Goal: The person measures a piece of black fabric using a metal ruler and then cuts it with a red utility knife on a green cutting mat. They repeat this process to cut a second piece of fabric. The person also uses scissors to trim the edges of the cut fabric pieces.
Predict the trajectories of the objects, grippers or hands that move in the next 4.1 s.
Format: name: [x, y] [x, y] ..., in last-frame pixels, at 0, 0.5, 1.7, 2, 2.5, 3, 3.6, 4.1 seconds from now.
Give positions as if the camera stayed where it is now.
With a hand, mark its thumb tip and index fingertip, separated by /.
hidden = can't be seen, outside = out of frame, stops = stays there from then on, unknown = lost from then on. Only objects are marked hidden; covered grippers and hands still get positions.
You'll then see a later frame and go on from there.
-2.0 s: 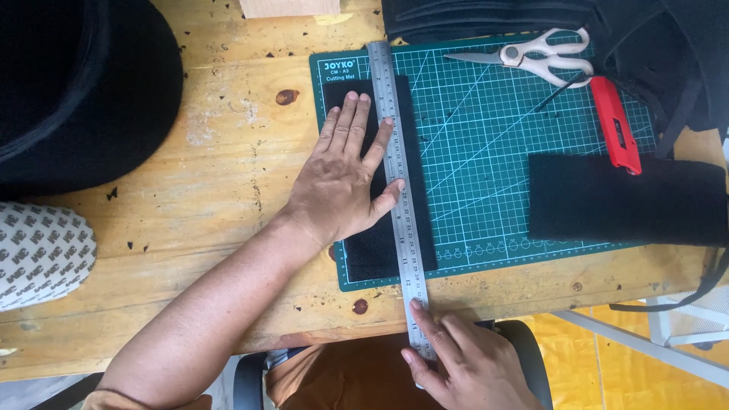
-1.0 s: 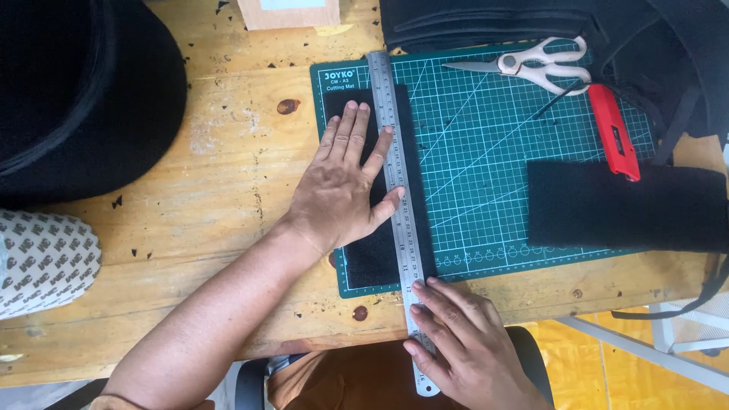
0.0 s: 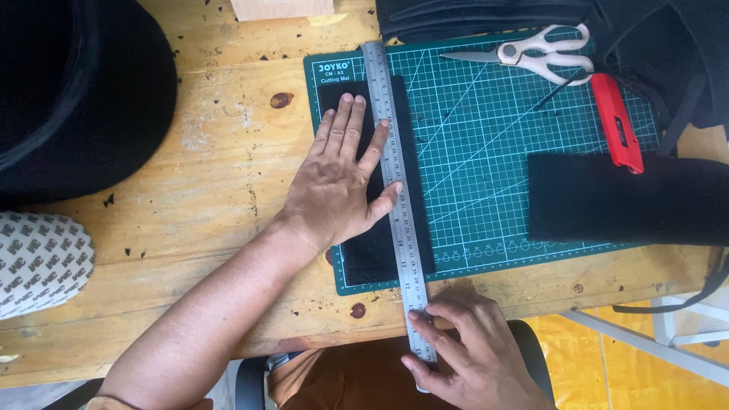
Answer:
left hand: [403, 184]/[388, 119] [405, 185]/[389, 118] [405, 184]/[391, 118] [405, 184]/[391, 119] [408, 185]/[390, 118] [412, 207]/[395, 123] [416, 193]/[396, 126] [407, 234]/[398, 124]
right hand: [406, 362]/[413, 316] [414, 341]/[412, 315] [416, 309]/[396, 269] stops

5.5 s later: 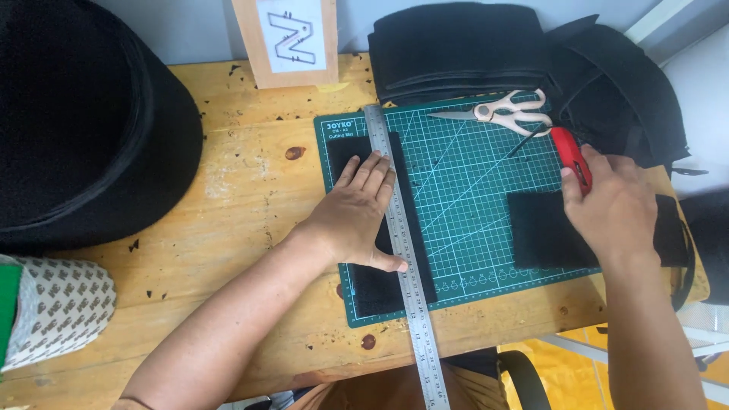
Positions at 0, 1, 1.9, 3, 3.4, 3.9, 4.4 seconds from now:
red utility knife: [571, 158] [585, 193] [403, 163] [392, 157] stops
right hand: [566, 174]/[587, 149] [613, 203]/[599, 185] [401, 183]/[411, 154] [393, 176]/[400, 148] [391, 180]/[398, 148] [390, 188]/[400, 149] [388, 189]/[399, 147]

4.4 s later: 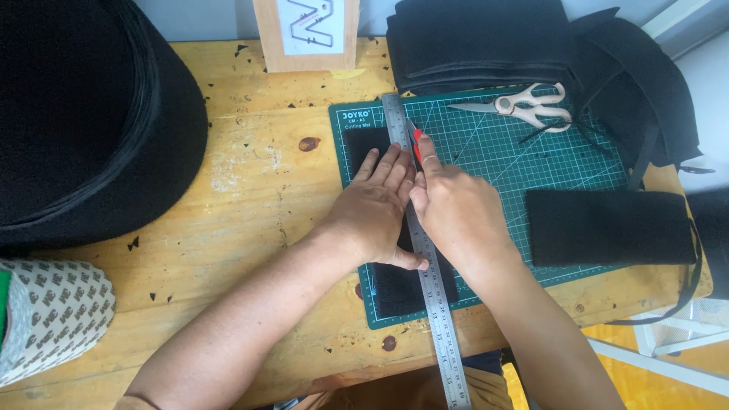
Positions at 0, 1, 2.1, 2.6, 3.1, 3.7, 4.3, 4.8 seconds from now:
red utility knife: [419, 151] [418, 160] [426, 190] [429, 205] [435, 225] [437, 246] [444, 271] [450, 294]
right hand: [415, 186]/[426, 141] [418, 191]/[428, 154] [426, 225]/[436, 179] [425, 243]/[437, 197] [430, 267]/[441, 216] [435, 292]/[443, 241] [440, 320]/[449, 267] [442, 347]/[458, 291]

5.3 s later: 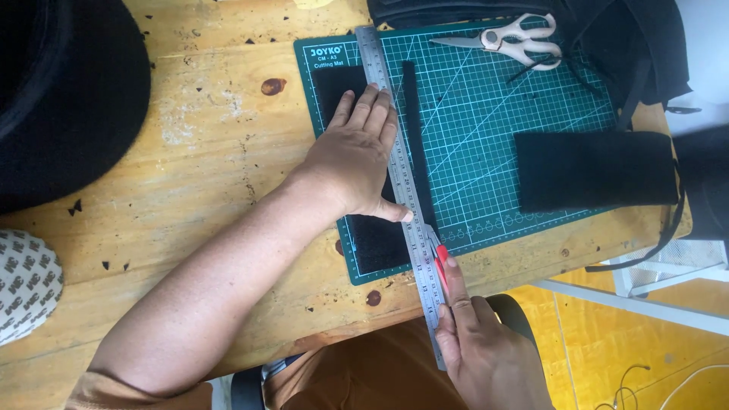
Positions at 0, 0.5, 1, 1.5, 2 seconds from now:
red utility knife: [443, 268] [449, 287] [453, 304] [537, 280] [563, 132]
right hand: [435, 327]/[450, 267] [442, 342]/[457, 285] [446, 364]/[460, 300] [531, 325]/[545, 268] [560, 166]/[557, 131]

